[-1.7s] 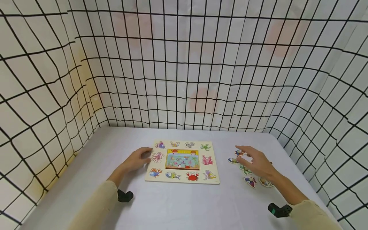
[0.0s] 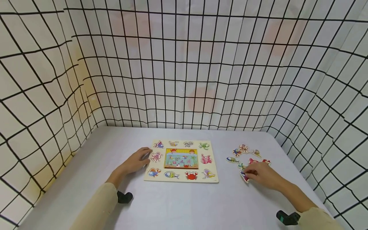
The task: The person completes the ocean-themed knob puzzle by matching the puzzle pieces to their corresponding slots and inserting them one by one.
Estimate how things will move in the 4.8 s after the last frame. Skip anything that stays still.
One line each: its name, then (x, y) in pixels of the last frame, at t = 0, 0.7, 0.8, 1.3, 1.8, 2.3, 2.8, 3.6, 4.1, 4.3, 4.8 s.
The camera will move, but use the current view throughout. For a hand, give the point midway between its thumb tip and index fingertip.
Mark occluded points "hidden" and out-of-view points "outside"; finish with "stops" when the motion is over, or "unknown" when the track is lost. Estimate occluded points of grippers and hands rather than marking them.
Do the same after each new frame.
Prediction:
purple and red angelfish puzzle piece: (244, 177) (227, 156) (226, 156) (216, 152) (203, 148) (197, 145) (191, 142) (179, 139) (171, 141) (166, 142) (160, 146)
right hand: (246, 174) (228, 155) (227, 154) (218, 150) (205, 147) (199, 143) (193, 140) (182, 139) (173, 141) (168, 142) (162, 145)

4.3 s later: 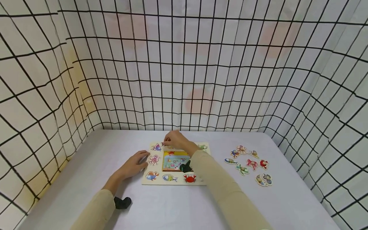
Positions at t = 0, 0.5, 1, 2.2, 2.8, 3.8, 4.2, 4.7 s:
purple and red angelfish puzzle piece: (163, 144) (158, 149) stops
right hand: (166, 144) (159, 147) (157, 148) (165, 140) (178, 139) (205, 143) (216, 146) (228, 154)

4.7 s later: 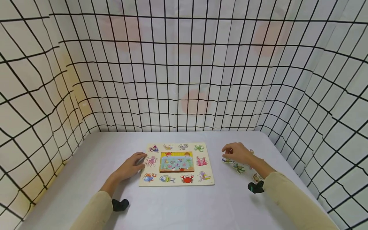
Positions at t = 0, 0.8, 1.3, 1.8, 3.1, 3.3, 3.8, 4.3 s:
blue and green striped fish puzzle piece: (228, 160) (225, 160) (224, 160) (219, 157) (198, 160) (193, 162) (182, 166) (172, 172)
right hand: (224, 154) (228, 160) (227, 159) (222, 156) (202, 161) (198, 162) (186, 166) (176, 172)

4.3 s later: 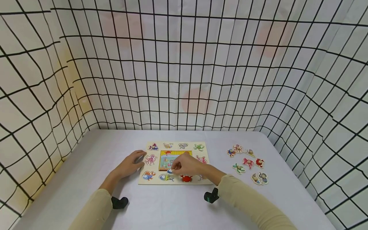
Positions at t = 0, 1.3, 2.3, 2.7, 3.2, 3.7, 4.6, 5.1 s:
blue and green striped fish puzzle piece: (171, 171) (163, 177) (166, 177) stops
right hand: (175, 171) (167, 177) (170, 177) (175, 172) (188, 166) (203, 163) (222, 161) (230, 162)

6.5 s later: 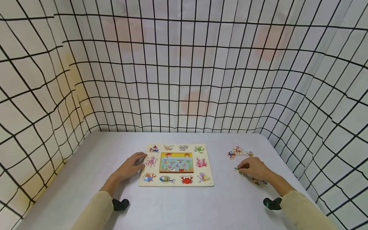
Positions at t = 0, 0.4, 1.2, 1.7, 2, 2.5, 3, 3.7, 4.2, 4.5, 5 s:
green turtle puzzle piece: (239, 171) (233, 166) (224, 155) (217, 152) (215, 152) (207, 151) (203, 149) (198, 149) stops
right hand: (240, 169) (235, 164) (225, 155) (219, 152) (217, 151) (210, 151) (204, 149) (200, 148) stops

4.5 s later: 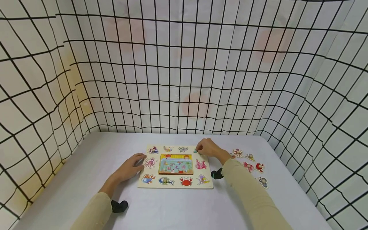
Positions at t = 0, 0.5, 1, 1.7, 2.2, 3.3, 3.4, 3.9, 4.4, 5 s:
right hand: (200, 151) (199, 151) (202, 148) (210, 147) (220, 150) (244, 167) (247, 169) (254, 180) (255, 184) (254, 183)

